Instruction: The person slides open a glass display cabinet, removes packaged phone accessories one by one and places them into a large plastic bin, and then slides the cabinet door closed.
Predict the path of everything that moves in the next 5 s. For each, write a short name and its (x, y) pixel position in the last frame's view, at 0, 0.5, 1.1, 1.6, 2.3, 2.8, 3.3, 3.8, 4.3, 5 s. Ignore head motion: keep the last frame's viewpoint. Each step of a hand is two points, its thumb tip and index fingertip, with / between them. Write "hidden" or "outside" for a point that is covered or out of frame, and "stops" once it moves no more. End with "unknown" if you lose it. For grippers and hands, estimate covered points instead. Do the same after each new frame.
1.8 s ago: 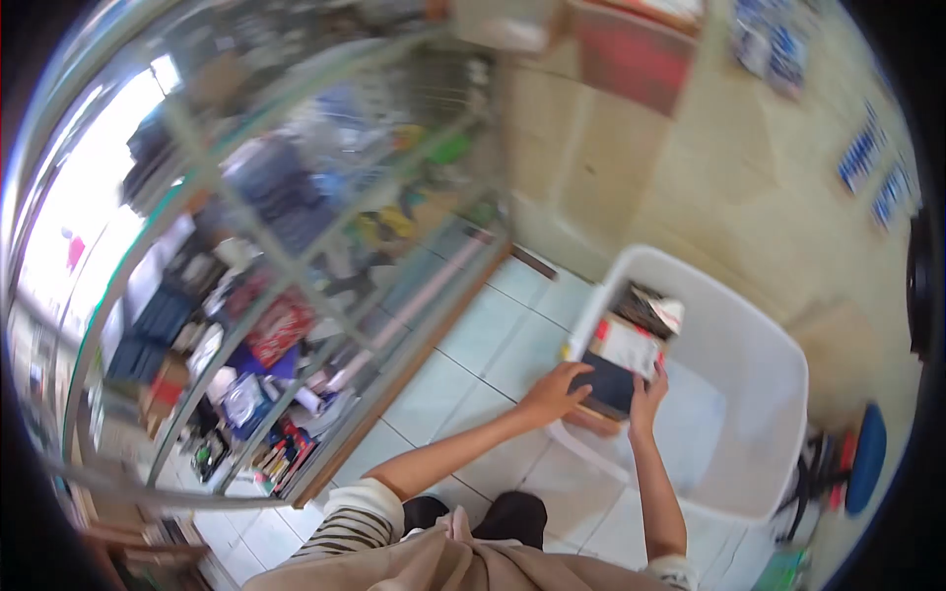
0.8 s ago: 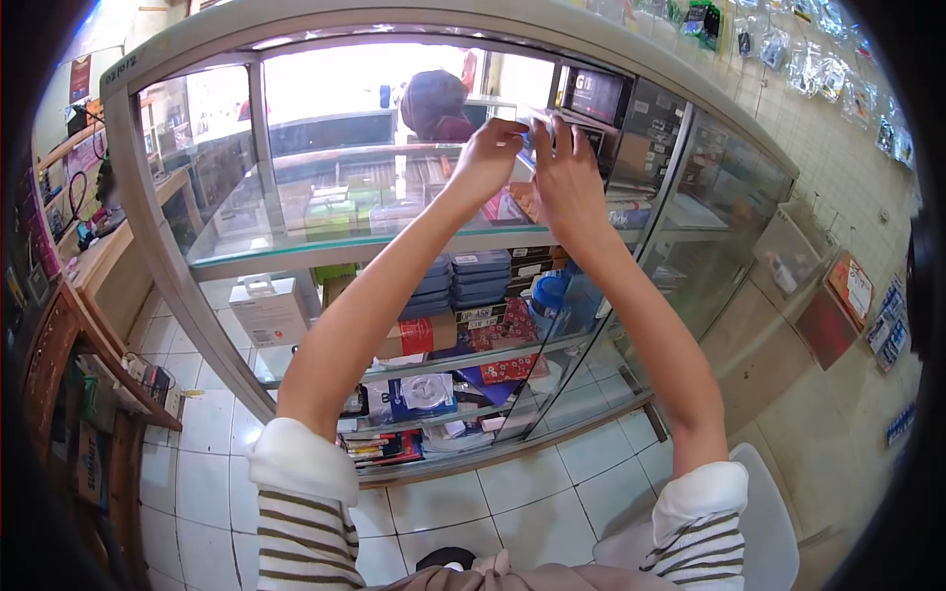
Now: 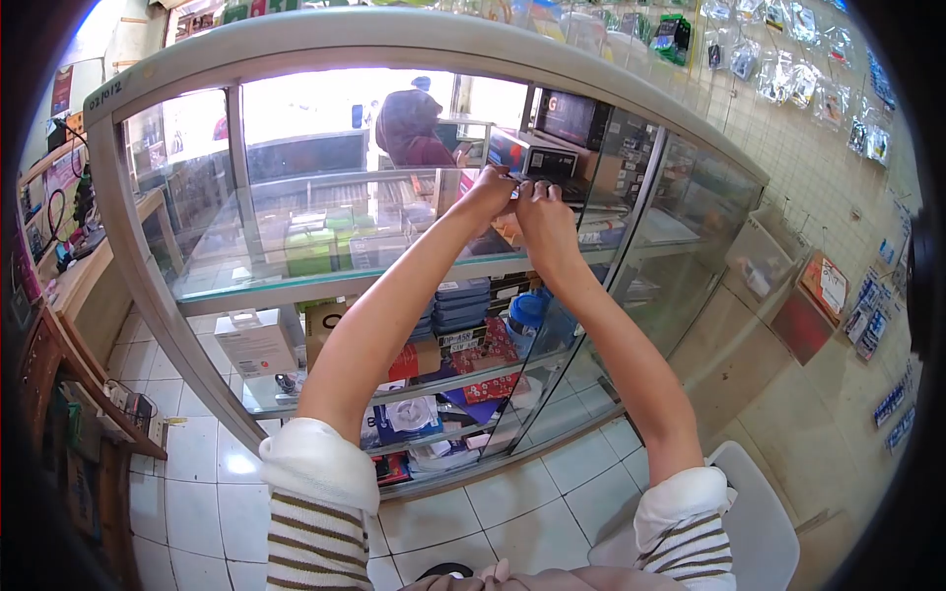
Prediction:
black screen protector pack with gold logo: (541, 183) (491, 181) (696, 429) (716, 514) (677, 530) (696, 527) stops
black screen protector pack with red sticker: hidden hidden hidden hidden hidden hidden hidden (534, 189) (491, 188) (609, 397)
left hand: (515, 179)/(511, 170) (473, 195)/(451, 173) (654, 440)/(625, 406) (703, 509)/(705, 499) (662, 534)/(676, 515) (696, 428)/(702, 400) (500, 167)/(505, 152) (516, 184)/(530, 177) (482, 174)/(464, 159) (531, 389)/(530, 351)
right hand: (535, 208)/(534, 194) (510, 250)/(502, 214) (721, 430)/(743, 404) (728, 524)/(734, 526) (677, 545)/(691, 549) (697, 421)/(719, 399) (493, 211)/(505, 168) (521, 210)/(528, 193) (493, 226)/(494, 194) (651, 389)/(655, 348)

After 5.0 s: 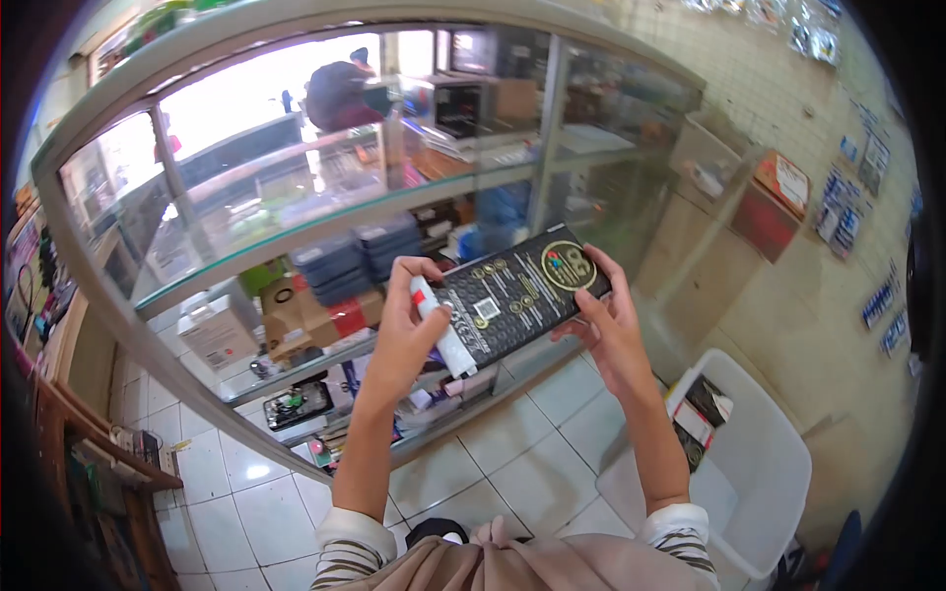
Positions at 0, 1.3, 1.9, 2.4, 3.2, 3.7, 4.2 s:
black screen protector pack with red sticker: (511, 298) (682, 444) (696, 442) stops
black OG Plus pack: hidden hidden hidden (415, 146) (452, 123) (393, 134) (369, 127)
left hand: (448, 310)/(438, 271) (663, 447)/(675, 431) (623, 395)/(619, 364) (421, 166)/(416, 127) (441, 120)/(441, 132) (400, 122)/(383, 120) (374, 167)/(352, 154)
right hand: (580, 291)/(582, 251) (681, 459)/(698, 460) (668, 406)/(683, 383) (461, 203)/(473, 145) (444, 161)/(442, 138) (417, 152)/(411, 135) (419, 154)/(431, 143)

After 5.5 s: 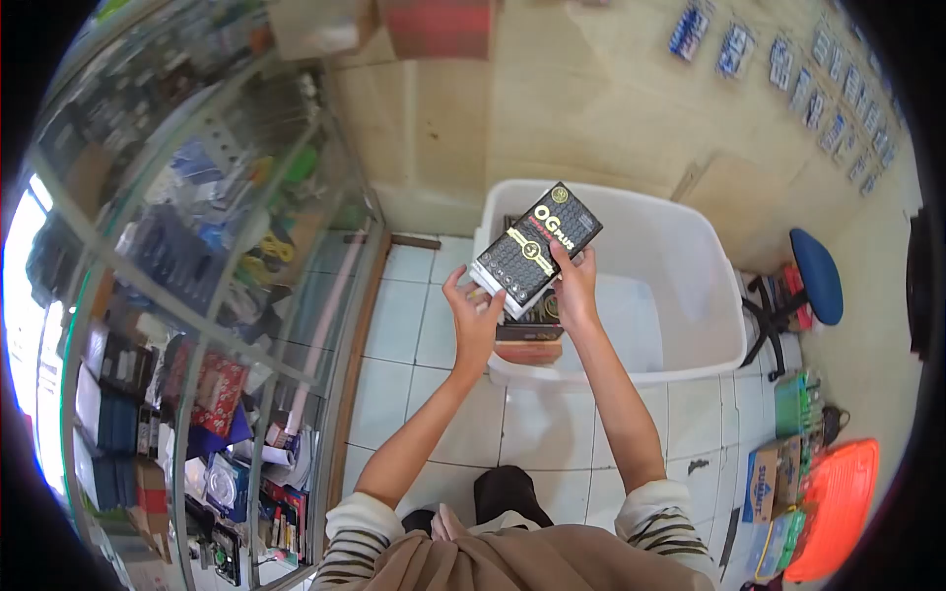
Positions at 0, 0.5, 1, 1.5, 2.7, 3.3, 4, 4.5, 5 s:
black OG Plus pack: (535, 248) (539, 298) (536, 300) (520, 325) stops
white and pale green flat pack: hidden hidden hidden hidden (72, 315) (48, 367) (56, 398) hidden (193, 397)
left hand: (501, 295)/(462, 268) (507, 301)/(506, 285) (516, 318)/(507, 288) (193, 402)/(152, 358) (66, 313)/(68, 302) (53, 379)/(54, 366) (52, 408)/(60, 412) unknown
right hand: (556, 241)/(565, 235) (556, 304)/(553, 304) (554, 314)/(564, 325) (255, 317)/(265, 305) (58, 344)/(66, 314) (57, 431)/(53, 404) (59, 413)/(51, 371) (73, 444)/(51, 402) (270, 410)/(288, 327)

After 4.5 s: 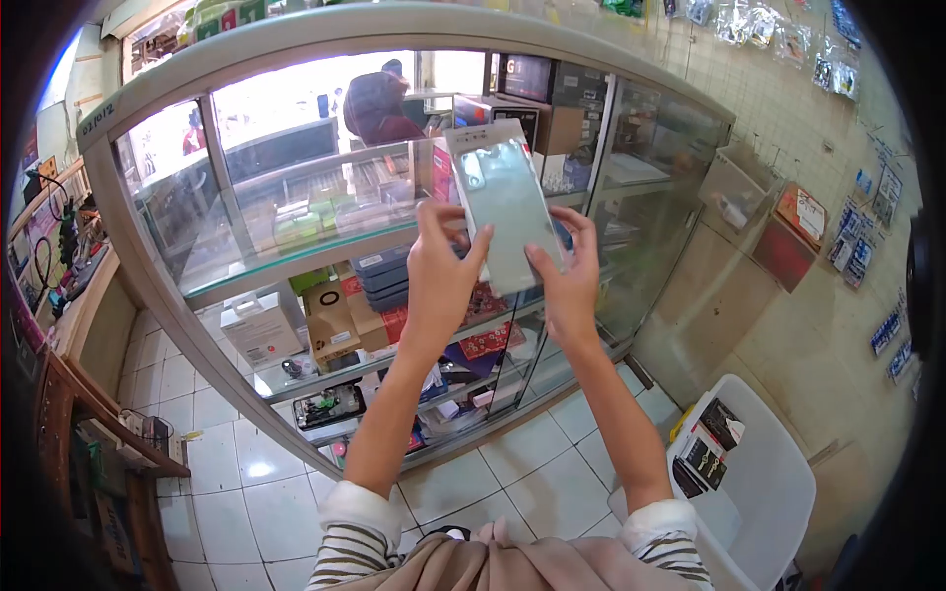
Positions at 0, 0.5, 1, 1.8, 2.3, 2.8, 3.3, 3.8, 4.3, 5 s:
white and pale green flat pack: (504, 205) (651, 333) (718, 444) (699, 459) stops
black box labeled OPPO I: (498, 117) (498, 117) (498, 117) (498, 117) (498, 117) (498, 117) (497, 120) (498, 126) (485, 131) (452, 152)
left hand: (485, 229)/(456, 205) (638, 343)/(599, 280) (695, 437)/(690, 416) (688, 479)/(686, 447) (704, 385)/(706, 344) (496, 106)/(493, 83) (476, 104)/(470, 92) (482, 120)/(478, 115) (451, 114)/(448, 118) (432, 150)/(387, 133)
right hand: (527, 243)/(552, 209) (678, 374)/(709, 350) (737, 460)/(748, 457) (714, 471)/(724, 467) (722, 378)/(728, 365) (558, 162)/(559, 126) (494, 112)/(524, 98) (516, 115)/(542, 110) (496, 127)/(517, 116) (470, 152)/(490, 131)

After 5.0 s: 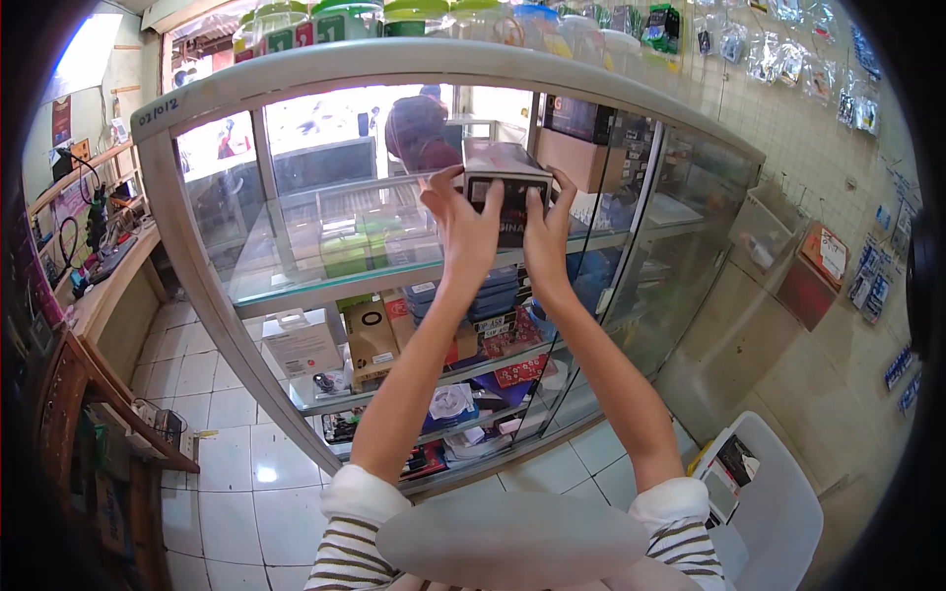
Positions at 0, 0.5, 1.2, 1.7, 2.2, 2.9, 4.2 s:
black box labeled OPPO I: (504, 186) (476, 216) (734, 393) (798, 449) (750, 460) (731, 469) (731, 469)
left hand: (496, 187)/(452, 165) (515, 266)/(463, 188) (687, 461)/(691, 388) (762, 468)/(781, 417) (725, 459)/(740, 436) (717, 478)/(724, 459) (580, 311)/(570, 279)
right hand: (531, 191)/(550, 172) (560, 229)/(537, 200) (801, 389)/(773, 377) (823, 473)/(820, 464) (761, 484)/(767, 478) (737, 490)/(750, 485) (598, 315)/(610, 281)

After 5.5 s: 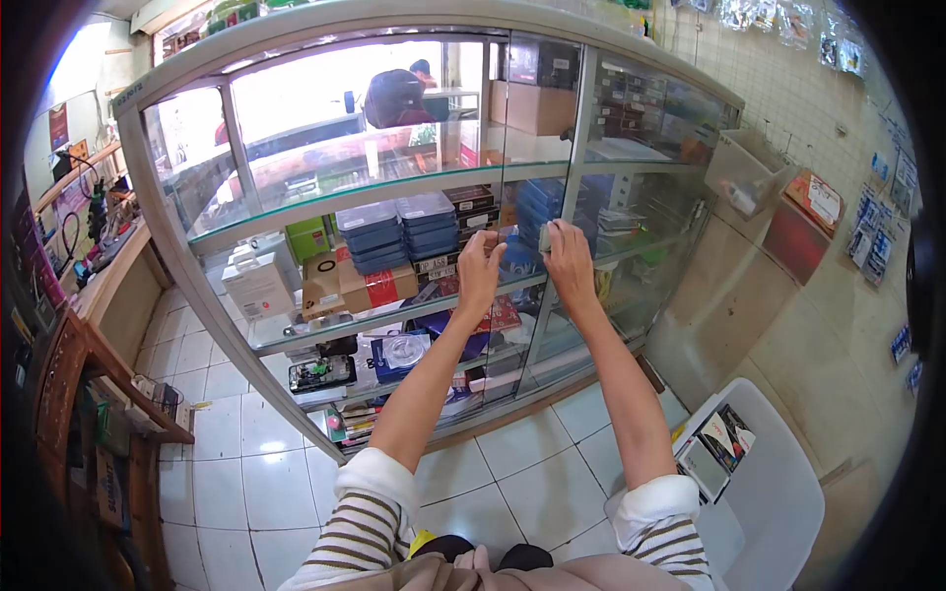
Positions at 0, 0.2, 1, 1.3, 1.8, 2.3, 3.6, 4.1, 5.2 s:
sliding glass cabinet door: (584, 244) (586, 248) (586, 251) (589, 248) (582, 247) (586, 249) (488, 266) (477, 262) (385, 287)
left hand: (503, 244)/(499, 239) (503, 245)/(496, 240) (508, 258)/(502, 254) (505, 254)/(500, 253) (505, 257)/(501, 253) (496, 257)/(494, 251) (380, 282)/(352, 241) (354, 290)/(330, 247) (306, 315)/(269, 289)
right hand: (552, 251)/(552, 222) (545, 252)/(553, 224) (549, 256)/(553, 221) (545, 256)/(548, 221) (534, 248)/(553, 223) (540, 252)/(553, 220) (428, 287)/(442, 241) (411, 305)/(415, 251) (354, 307)/(338, 264)

